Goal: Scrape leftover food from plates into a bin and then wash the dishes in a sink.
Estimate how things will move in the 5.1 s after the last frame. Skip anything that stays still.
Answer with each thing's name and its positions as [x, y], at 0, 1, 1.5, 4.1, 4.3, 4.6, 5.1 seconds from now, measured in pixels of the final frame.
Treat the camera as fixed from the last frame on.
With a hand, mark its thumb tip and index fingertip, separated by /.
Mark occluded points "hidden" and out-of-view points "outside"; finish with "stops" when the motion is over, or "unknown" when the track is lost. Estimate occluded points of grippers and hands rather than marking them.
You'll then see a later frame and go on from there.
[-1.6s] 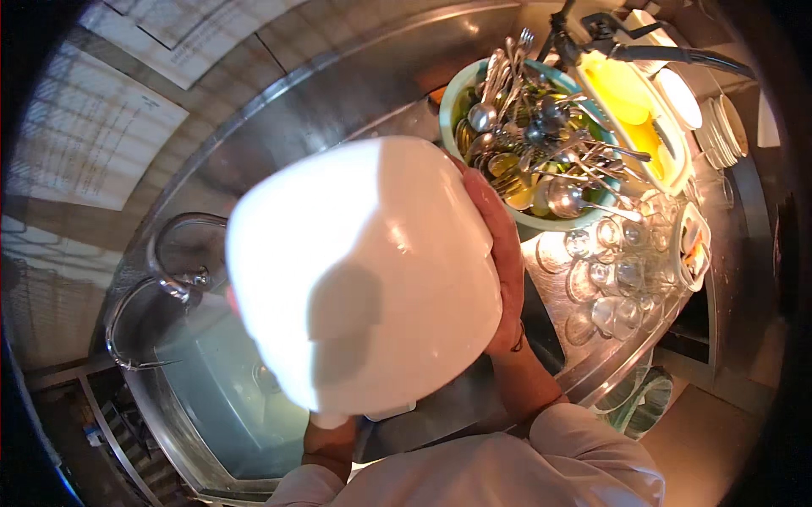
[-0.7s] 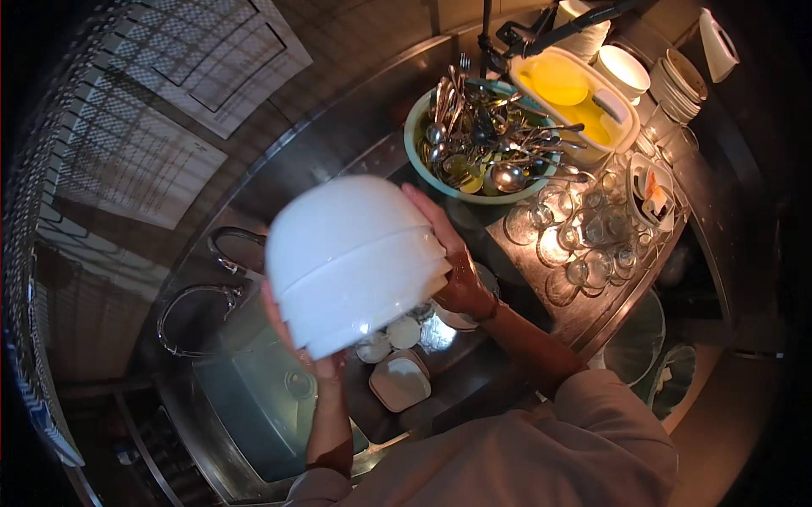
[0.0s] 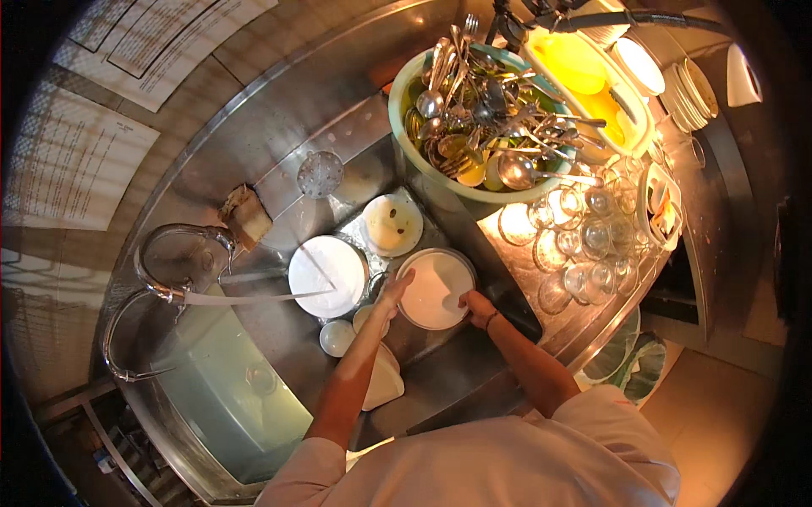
stack of medium white bowls: [392, 224] [379, 236] [395, 231] [339, 307] [365, 288] [350, 264] [406, 226]
left hand: [416, 270]/[400, 272] [377, 239]/[366, 238] [384, 241]/[371, 244] [334, 348]/[322, 352] [359, 324]/[347, 328] [345, 293]/[334, 297] [393, 243]/[383, 244]
right hand: [461, 305]/[456, 297] [462, 299]/[461, 297] [465, 302]/[467, 289] [392, 266]/[387, 262] [432, 204]/[430, 213] [391, 259]/[389, 256] [471, 289]/[481, 273]

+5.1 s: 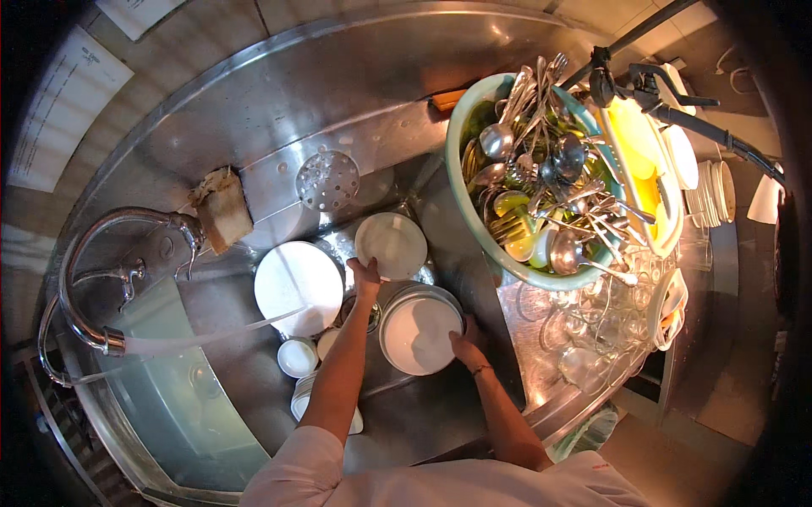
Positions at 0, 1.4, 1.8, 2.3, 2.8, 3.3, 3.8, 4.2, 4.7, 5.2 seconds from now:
stack of medium white bowls: [390, 247] [376, 238] [393, 246] stops
small round dish of orange sauce: hidden hidden hidden hidden hidden [669, 311] [669, 292] [664, 286] [694, 310] [648, 424]
crumpled white napkin scrap: hidden hidden hidden hidden hidden hidden hidden [656, 302] [654, 397] hidden
left hand: [368, 261]/[357, 259] [357, 252]/[357, 246] [191, 412]/[195, 410] [199, 354]/[201, 333] [151, 329]/[138, 321] [123, 283]/[120, 272] [578, 338]/[579, 321] [661, 269]/[652, 259] [693, 303]/[685, 298] [645, 420]/[661, 417]
right hand: [445, 330]/[459, 314] [406, 242]/[403, 246] [400, 333]/[394, 319] [471, 398]/[465, 383] [484, 403]/[479, 389] [638, 355]/[644, 339] [657, 298]/[673, 275] [662, 294]/[672, 284] [661, 394]/[661, 384] [654, 427]/[656, 410]

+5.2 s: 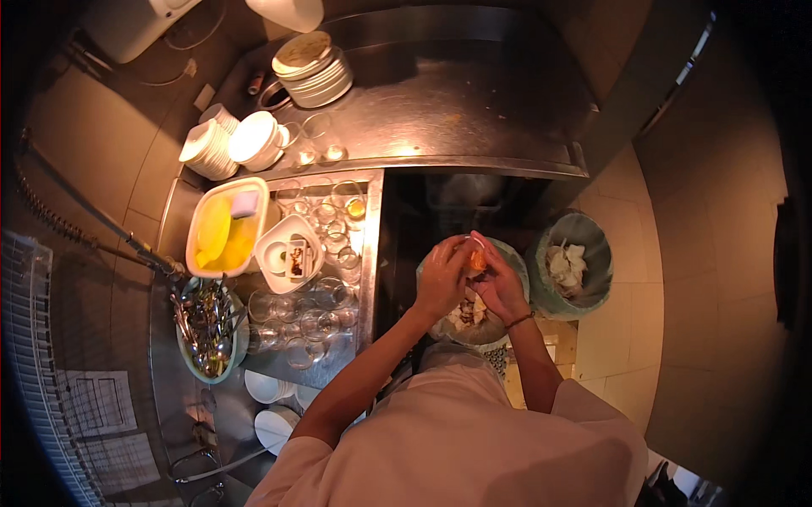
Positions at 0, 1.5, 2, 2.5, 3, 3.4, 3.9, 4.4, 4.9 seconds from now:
small round dish of orange sauce: [476, 260] [374, 252] hidden hidden hidden hidden hidden hidden hidden
small round white sauce cup: [277, 259] [238, 245] [251, 233] stops
rectangular white sauce dish: [297, 260] [297, 260] [297, 260] [271, 260] [249, 424] [261, 440] [264, 437] [284, 453] [308, 465]
small round dish with brown sauce residue: hidden hidden hidden [304, 253] [298, 248] [313, 390] [283, 433] [263, 431] [267, 459]
left hand: [460, 267]/[468, 240] [232, 249]/[224, 246] [274, 253]/[271, 249] [286, 272]/[265, 260] [263, 428]/[239, 418] [271, 441]/[261, 437] [274, 443]/[265, 432] [297, 457]/[291, 454] [305, 453]/[307, 457]
right hand: [490, 249]/[475, 233] [374, 258]/[367, 240] [248, 217]/[252, 197] [308, 236]/[312, 230] [296, 238]/[300, 232] [314, 388]/[309, 379] [287, 436]/[280, 426] [268, 442]/[261, 430] [263, 447]/[257, 452]

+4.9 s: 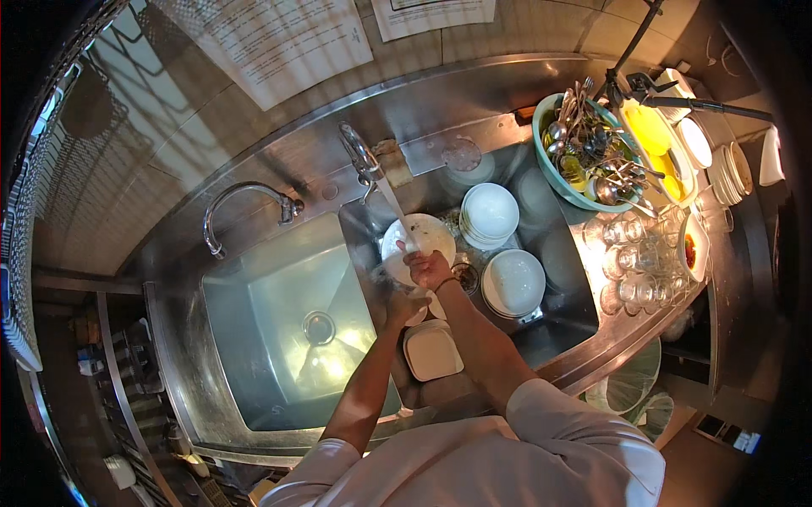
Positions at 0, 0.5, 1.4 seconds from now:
rectangular white sauce dish: [415, 305] [434, 264] [411, 259]
small round dish with brown sauce residue: [417, 260] [439, 243] [428, 259]
left hand: [436, 299]/[421, 299] [429, 240]/[435, 240] [409, 247]/[416, 254]
right hand: [434, 249]/[421, 243] [443, 246]/[441, 246] [442, 245]/[429, 258]

